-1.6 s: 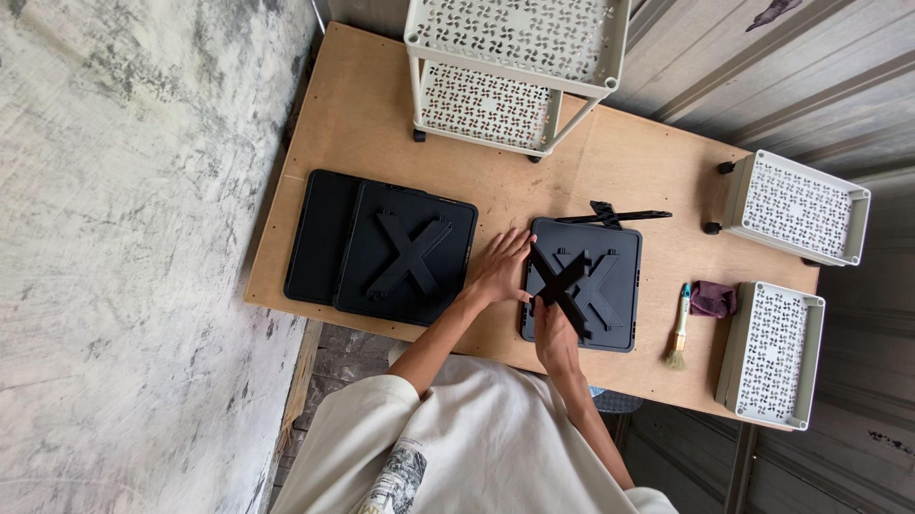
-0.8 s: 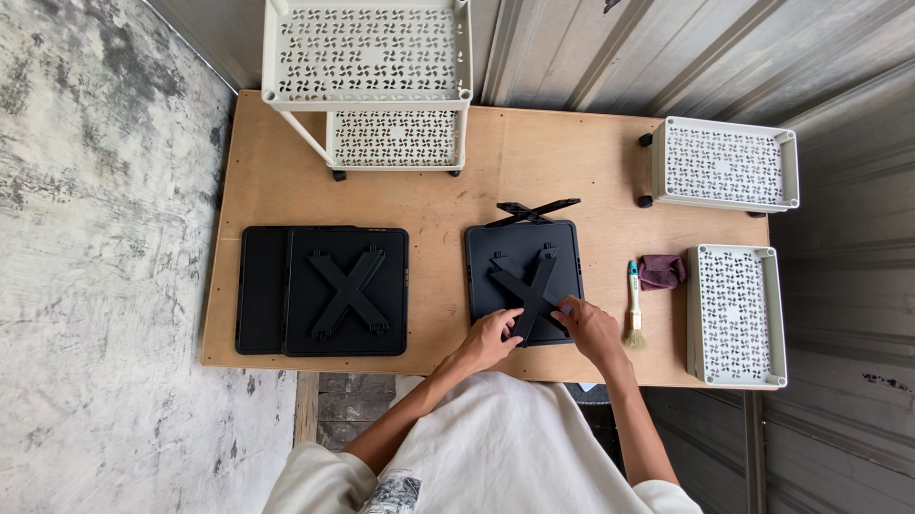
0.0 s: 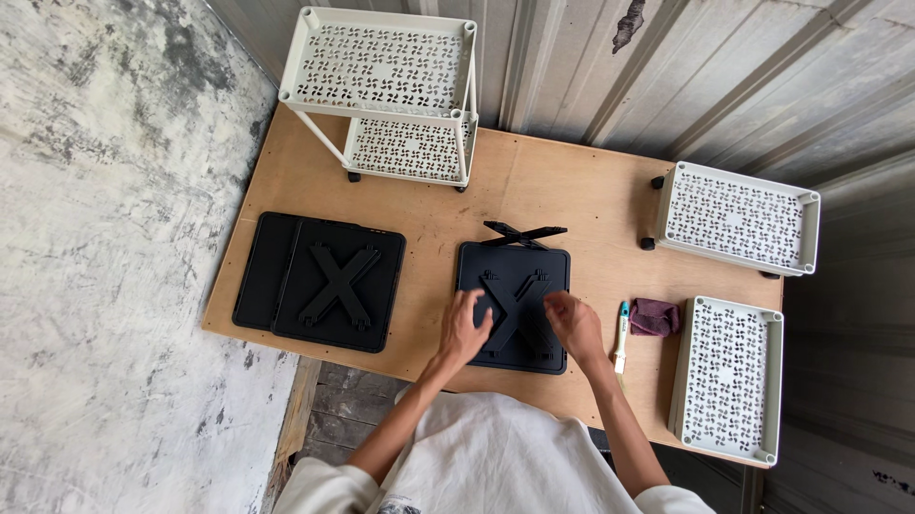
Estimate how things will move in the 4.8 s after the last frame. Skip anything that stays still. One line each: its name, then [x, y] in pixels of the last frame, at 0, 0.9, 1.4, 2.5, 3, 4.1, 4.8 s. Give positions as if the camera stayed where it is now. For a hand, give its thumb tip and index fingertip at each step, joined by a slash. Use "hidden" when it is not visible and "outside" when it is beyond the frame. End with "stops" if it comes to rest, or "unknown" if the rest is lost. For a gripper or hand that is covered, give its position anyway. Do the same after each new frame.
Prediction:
black X-shaped plastic brace: [519, 237] [519, 233] [518, 235] [527, 224] [524, 297] [514, 310] [510, 310]
left hand: [489, 310]/[481, 291] [485, 260]/[476, 235] [480, 260]/[475, 239] [539, 302]/[520, 254] [526, 312]/[529, 310] [504, 340]/[496, 316] [477, 319]/[447, 293]
right hand: [547, 306]/[548, 299] [509, 232]/[514, 230] [558, 218]/[561, 204] [533, 244]/[539, 240] [509, 351]/[522, 334] [522, 344]/[534, 323] [567, 326]/[580, 315]

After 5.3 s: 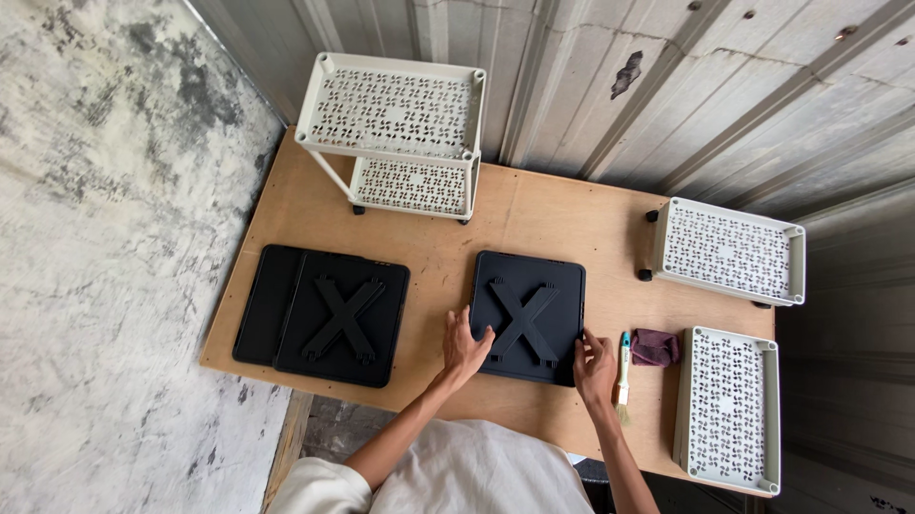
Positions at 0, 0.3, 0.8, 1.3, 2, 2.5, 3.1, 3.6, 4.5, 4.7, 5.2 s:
black X-shaped plastic brace: [522, 320] [548, 249] [553, 222] [550, 224] [550, 224] [550, 224] hidden hidden hidden hidden hidden
black square plastic panel: [526, 317] [552, 248] [556, 224] [557, 216] [557, 216] [557, 216] [557, 216] hidden hidden hidden hidden
black square panel with X-shaped braces: [343, 317] [343, 317] [343, 317] [343, 317] [337, 314] [399, 314] [549, 266] [559, 226] [543, 218] stops
left hand: [490, 329]/[465, 305] [519, 258]/[492, 234] [523, 228]/[499, 205] [430, 288]/[426, 273] [293, 328]/[271, 316] [356, 326]/[334, 312] [512, 272]/[485, 251] [524, 227]/[499, 212] [377, 313]/[365, 299] [286, 335]/[267, 324] [244, 330]/[224, 318]
right hand: [579, 341]/[586, 331] [604, 270]/[610, 260] [606, 240]/[613, 231] [512, 283]/[514, 268] [375, 333]/[391, 307] [448, 326]/[457, 299] [600, 283]/[612, 263] [608, 237]/[619, 217] [452, 304]/[451, 290] [376, 333]/[371, 318] [330, 323]/[338, 303]

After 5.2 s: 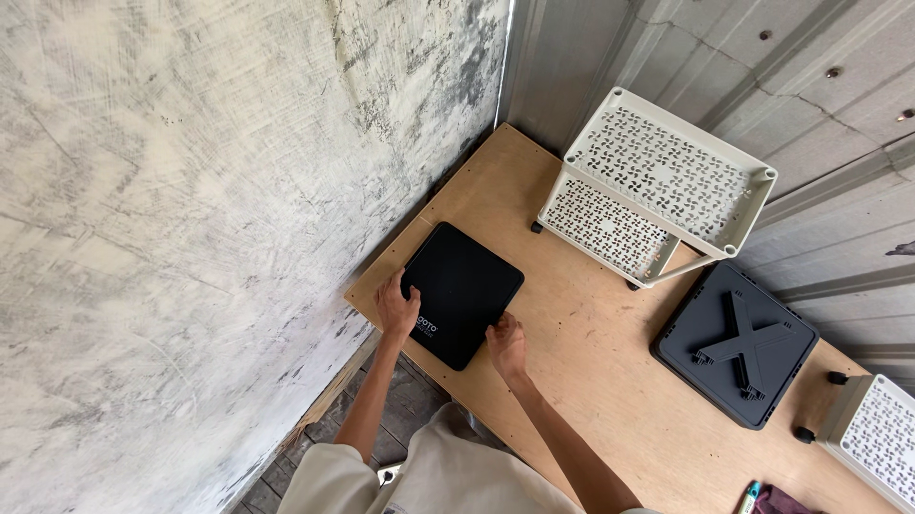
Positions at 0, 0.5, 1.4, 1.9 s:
black panel with white GOTO logo: [456, 294] [515, 332] [733, 367] [731, 358]
left hand: [413, 289]/[400, 269] [462, 318]/[461, 302] [690, 342]/[702, 324] [702, 334]/[701, 309]
right hand: [489, 327]/[502, 313] [569, 357]/[582, 343] [816, 423]/[830, 412] [814, 403]/[833, 395]

